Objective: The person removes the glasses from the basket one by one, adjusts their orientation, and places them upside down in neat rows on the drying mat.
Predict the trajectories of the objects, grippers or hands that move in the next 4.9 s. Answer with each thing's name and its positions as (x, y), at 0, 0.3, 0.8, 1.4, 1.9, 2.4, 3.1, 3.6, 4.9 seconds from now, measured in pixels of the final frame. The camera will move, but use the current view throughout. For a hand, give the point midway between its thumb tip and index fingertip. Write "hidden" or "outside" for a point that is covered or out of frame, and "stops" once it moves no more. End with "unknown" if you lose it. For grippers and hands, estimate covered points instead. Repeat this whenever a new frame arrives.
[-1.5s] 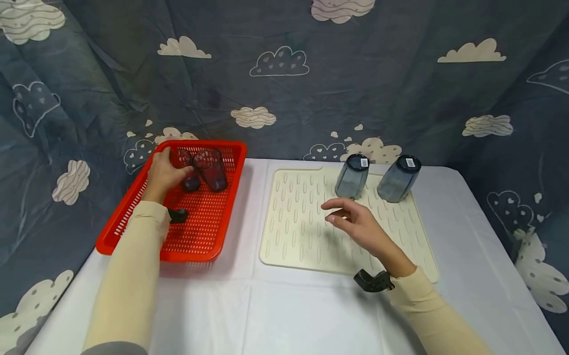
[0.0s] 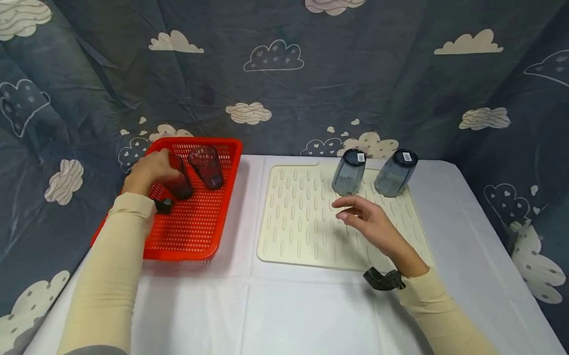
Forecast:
smoky blue drinking glass: (177, 177) (175, 180) (158, 168) (163, 155) (210, 167) (255, 183) (298, 205) (309, 210) (315, 209)
left hand: (186, 168) (186, 169) (160, 156) (160, 140) (203, 157) (243, 174) (282, 198) (292, 201) (299, 202)

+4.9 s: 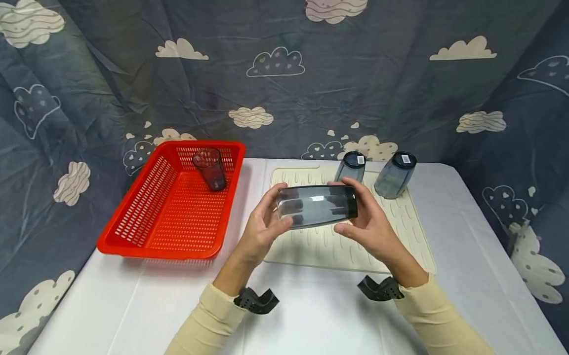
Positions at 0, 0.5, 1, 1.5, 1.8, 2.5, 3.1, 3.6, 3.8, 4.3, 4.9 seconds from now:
smoky blue drinking glass: (317, 206) (316, 207) (316, 205) (317, 192) (326, 165) (316, 147) (304, 162) (305, 166) (306, 169) stops
left hand: (300, 201) (299, 200) (302, 198) (294, 197) (280, 201) (258, 201) (246, 208) (243, 209) (239, 214) (228, 217) (230, 217)
right hand: (344, 202) (342, 202) (343, 198) (343, 185) (351, 156) (328, 134) (312, 148) (311, 154) (311, 157) (308, 159) (307, 160)

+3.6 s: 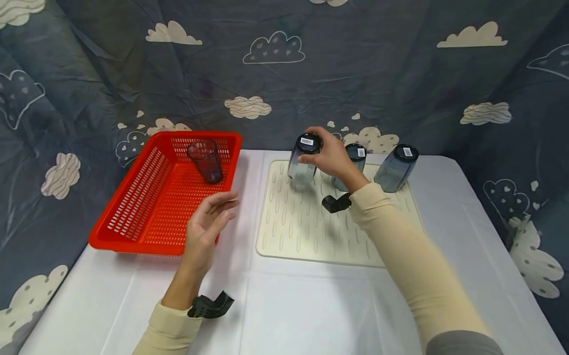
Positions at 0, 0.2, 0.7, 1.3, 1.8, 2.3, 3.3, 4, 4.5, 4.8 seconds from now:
left hand: (240, 204) (235, 208) (223, 212) (226, 212) (227, 214) (224, 214) (196, 175) (203, 142) (220, 151) (215, 153)
right hand: (310, 146) (310, 149) (307, 151) (306, 152) (307, 152) (307, 151) (335, 192) (347, 215) (358, 217) (360, 220)

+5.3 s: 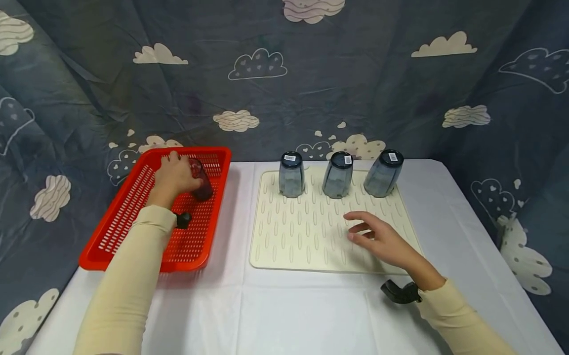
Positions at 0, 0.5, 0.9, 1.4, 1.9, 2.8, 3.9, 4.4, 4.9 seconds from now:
smoky blue drinking glass: (198, 179) (198, 181) (194, 185) (190, 189) (176, 187) (204, 190) (304, 219) (311, 222) (315, 225)
left hand: (203, 172) (203, 177) (201, 180) (198, 183) (182, 183) (204, 186) (296, 208) (300, 210) (302, 212)
right hand: (352, 225) (355, 224) (357, 224) (360, 226) (370, 220) (370, 222) (351, 217) (343, 222) (338, 225)

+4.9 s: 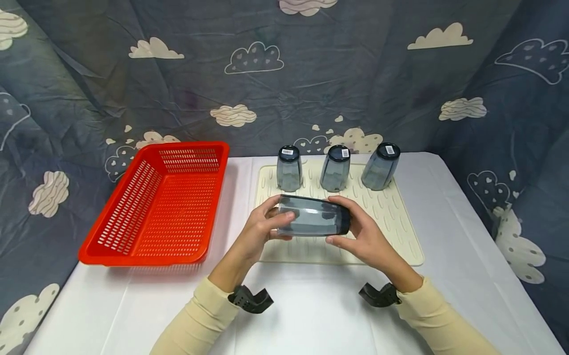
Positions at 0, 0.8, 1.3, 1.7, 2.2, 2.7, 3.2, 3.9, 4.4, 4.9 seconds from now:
smoky blue drinking glass: (312, 216) (316, 221) (393, 199) (426, 202) (433, 196) (424, 197) (405, 191) (392, 195) (387, 197) (384, 198)
left hand: (299, 204) (306, 209) (297, 211) (282, 203) (283, 208) (285, 211) (291, 217) (290, 217) (290, 220) (290, 223)
right hand: (335, 217) (336, 222) (413, 204) (448, 205) (457, 196) (444, 186) (420, 178) (403, 182) (399, 183) (396, 185)

